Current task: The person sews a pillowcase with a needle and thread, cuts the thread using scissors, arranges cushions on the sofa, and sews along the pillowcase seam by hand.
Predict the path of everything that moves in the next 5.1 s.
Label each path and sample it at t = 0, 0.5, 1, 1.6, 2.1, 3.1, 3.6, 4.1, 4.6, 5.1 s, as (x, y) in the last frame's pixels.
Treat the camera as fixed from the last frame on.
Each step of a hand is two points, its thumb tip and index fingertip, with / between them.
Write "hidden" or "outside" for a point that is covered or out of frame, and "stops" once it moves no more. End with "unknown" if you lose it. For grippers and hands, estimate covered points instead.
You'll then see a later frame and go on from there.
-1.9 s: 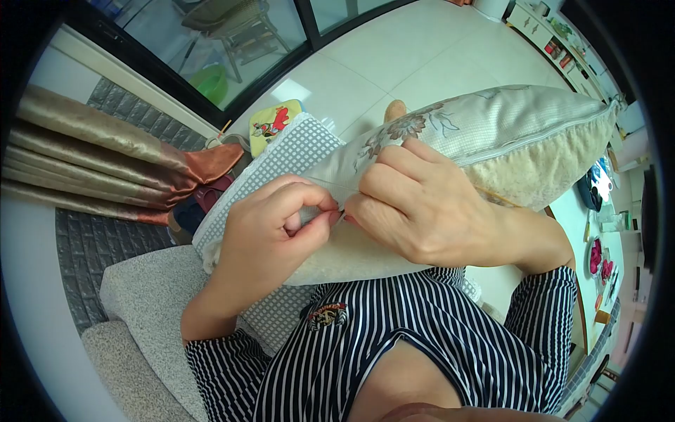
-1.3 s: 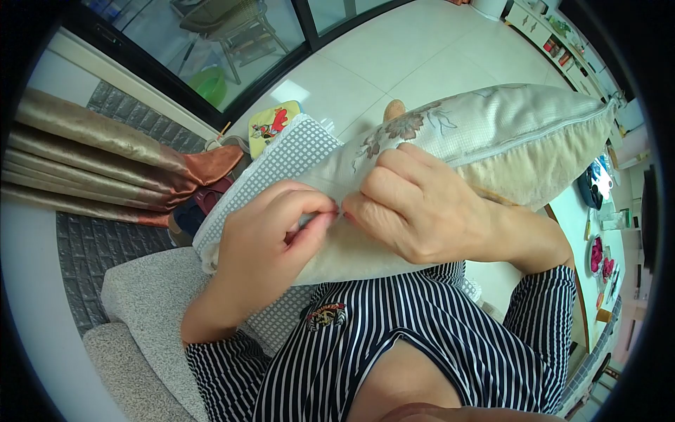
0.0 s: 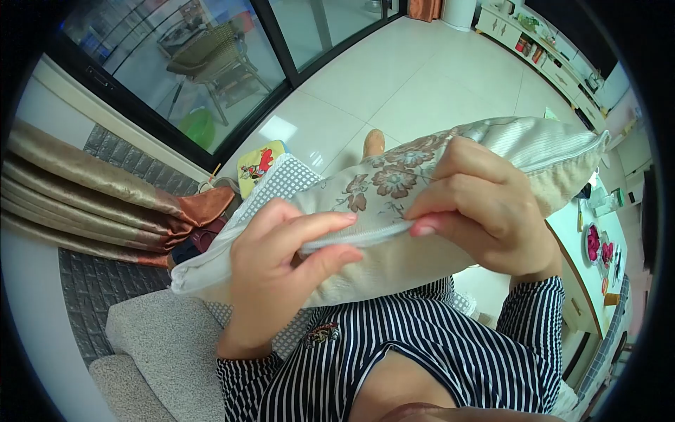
cream cushion with floral pillowcase: (401, 219) (395, 202) (396, 191) (388, 183) (388, 190) (384, 193) (381, 194) (380, 193) (372, 190) (368, 190)
sewing needle with tan thread: hidden hidden (389, 189) (372, 164) (370, 177) (366, 183) (360, 184) (360, 180) (345, 181) (345, 172)
left hand: (340, 252)/(337, 219) (345, 208)/(339, 193) (336, 188)/(333, 178) (336, 184)/(330, 172) (348, 199)/(338, 180) (341, 196)/(331, 182) (337, 196)/(328, 181) (338, 196)/(328, 180) (340, 202)/(332, 187) (335, 200)/(329, 184)
right hand: (452, 259)/(460, 227) (415, 206)/(416, 180) (436, 257)/(438, 231) (420, 229)/(421, 206) (421, 248)/(421, 226) (421, 244)/(420, 224) (428, 241)/(424, 223) (429, 237)/(422, 217) (421, 232)/(413, 214) (439, 204)/(427, 186)

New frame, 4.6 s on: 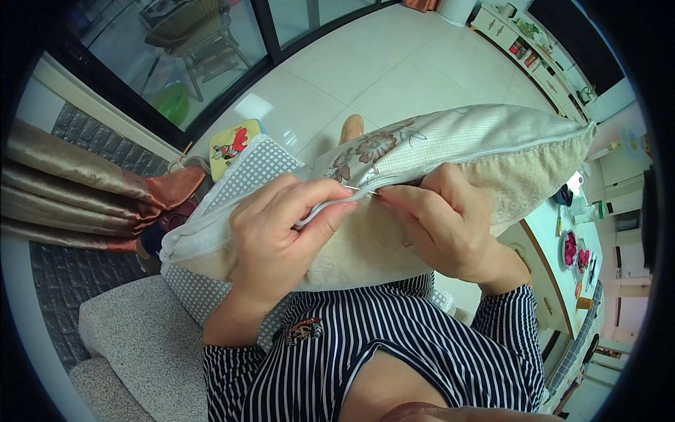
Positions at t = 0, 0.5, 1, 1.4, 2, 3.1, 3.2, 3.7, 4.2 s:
sewing needle with tan thread: (363, 191) (372, 186) (370, 190) (365, 187) (367, 182) (361, 192) (363, 192) (354, 190) (350, 185)
left hand: (341, 206)/(334, 190) (335, 204)/(330, 185) (330, 207)/(344, 196) (329, 206)/(337, 192) (318, 196)/(311, 179) (334, 202)/(327, 190) stops
right hand: (449, 260)/(439, 237) (485, 242)/(469, 215) (497, 177)/(476, 161) (485, 166)/(465, 151) (491, 198)/(468, 183) (467, 208)/(443, 195) (470, 206)/(447, 193) (462, 199)/(436, 190) (498, 214)/(469, 205)

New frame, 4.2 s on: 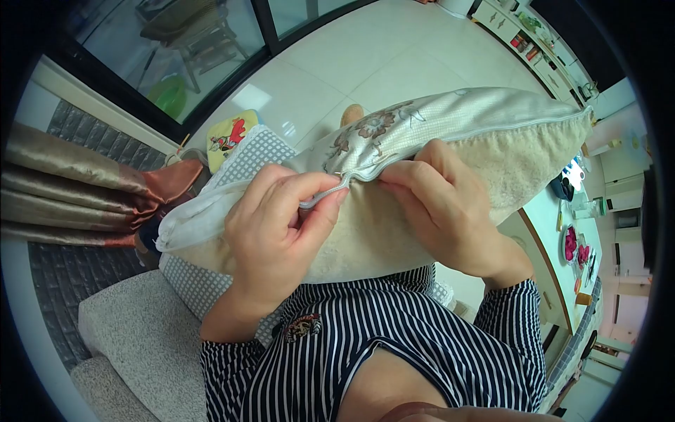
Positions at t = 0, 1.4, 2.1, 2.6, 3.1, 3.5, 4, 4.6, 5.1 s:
cream cushion with floral pillowcase: (386, 190) (380, 192) (386, 194) (398, 194) (410, 193) (410, 186) (418, 182) (414, 180) (410, 192)
sewing needle with tan thread: (353, 176) (365, 172) (368, 173) (361, 175) (372, 185) (567, 195) (579, 189) (609, 216) (370, 207)
left hand: (334, 192)/(328, 182) (321, 182)/(335, 181) (332, 176)/(342, 173) (347, 173)/(355, 171) (357, 175)/(363, 164) (332, 170)/(333, 157) (326, 168)/(330, 155) (312, 163)/(314, 152) (329, 190)/(329, 171)
right hand: (510, 210)/(479, 200) (519, 118)/(488, 118) (528, 140)/(495, 139) (502, 141)/(470, 143) (526, 162)/(491, 160) (593, 213)/(580, 216) (601, 224)/(594, 207) (617, 223)/(618, 218) (388, 219)/(384, 206)

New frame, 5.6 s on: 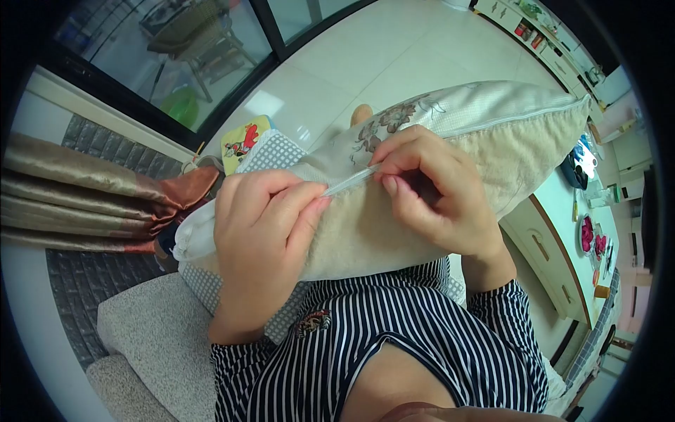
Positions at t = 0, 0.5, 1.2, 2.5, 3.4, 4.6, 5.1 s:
cream cushion with floral pillowcase: (392, 188) (376, 188) (368, 184) (396, 168) (391, 168) (389, 173) (384, 178)
sewing needle with tan thread: hidden hidden hidden (373, 151) (353, 152) (352, 159) (346, 171)
left hand: (314, 202)/(312, 185) (295, 217)/(283, 197) (282, 211)/(274, 204) (327, 165)/(320, 155) (328, 167)/(319, 154) (322, 176)/(318, 158) (315, 186)/(328, 177)
right hand: (392, 186)/(391, 172) (389, 179)/(389, 168) (384, 177)/(382, 171) (406, 172)/(397, 156) (392, 179)/(377, 152) (391, 163)/(371, 149) (373, 166)/(362, 159)

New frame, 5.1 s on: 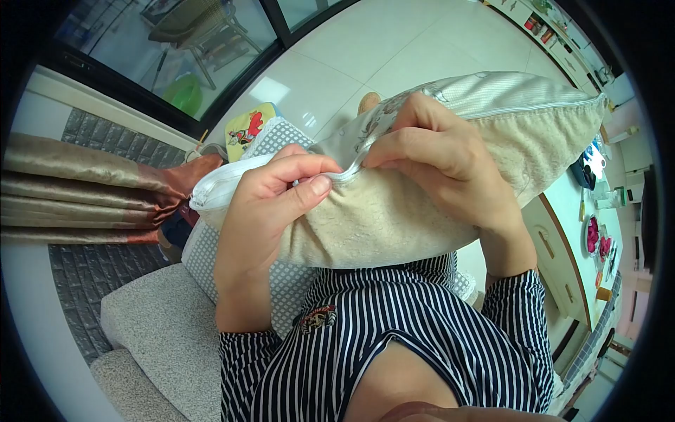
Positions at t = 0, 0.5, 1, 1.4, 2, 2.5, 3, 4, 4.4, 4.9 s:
cream cushion with floral pillowcase: (399, 176) (394, 174) (393, 172) (398, 171) (394, 171) (395, 171) (390, 173) (382, 173) (380, 176) (382, 178)
sewing needle with tan thread: (359, 168) (362, 156) (361, 162) (352, 162) (359, 163) (330, 154) (353, 154) (354, 154) (345, 177) (338, 169)
left hand: (324, 183)/(338, 172) (322, 180)/(315, 161) (323, 170)/(306, 164) (325, 167)/(308, 166) (319, 170)/(303, 167) (329, 174)/(314, 171) (316, 179)/(315, 162) (303, 178)/(273, 142) (319, 183)/(280, 176) (317, 189)/(282, 171)
right hand: (388, 163)/(377, 155) (386, 159)/(377, 143) (397, 179)/(385, 162) (379, 176)/(375, 163) (395, 175)/(384, 163) (371, 168)/(367, 156) (389, 151)/(374, 139) (378, 153)/(375, 142) (375, 187)/(369, 172) (373, 186)/(352, 161)

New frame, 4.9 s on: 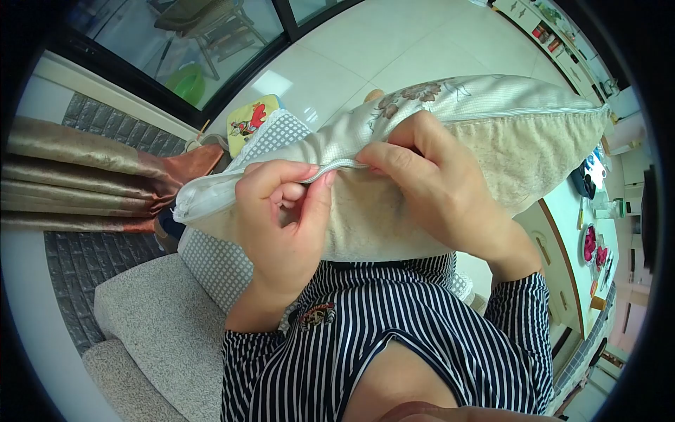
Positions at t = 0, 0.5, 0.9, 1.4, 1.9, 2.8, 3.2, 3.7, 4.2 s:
cream cushion with floral pillowcase: (397, 172) (398, 172) (397, 171) (397, 171) (408, 167) (432, 168) (432, 171) (432, 174) (428, 177)
sewing needle with tan thread: (352, 160) (355, 159) (351, 157) (364, 152) (322, 156) (547, 340) (573, 178) (363, 173) (359, 236)
left hand: (328, 180)/(295, 159) (314, 173)/(322, 167) (324, 166)/(337, 161) (324, 162)/(335, 158) (337, 156)/(318, 141) (327, 150)/(332, 140) (329, 155)/(332, 147) (337, 172)/(340, 161) (335, 175)/(338, 164)
right hand: (387, 179)/(368, 152) (388, 163)/(362, 151) (375, 162)/(358, 146) (404, 152)/(393, 128) (377, 165)/(375, 145) (599, 349)/(586, 360) (611, 213)/(630, 188) (378, 187)/(386, 177) (373, 246)/(367, 236)

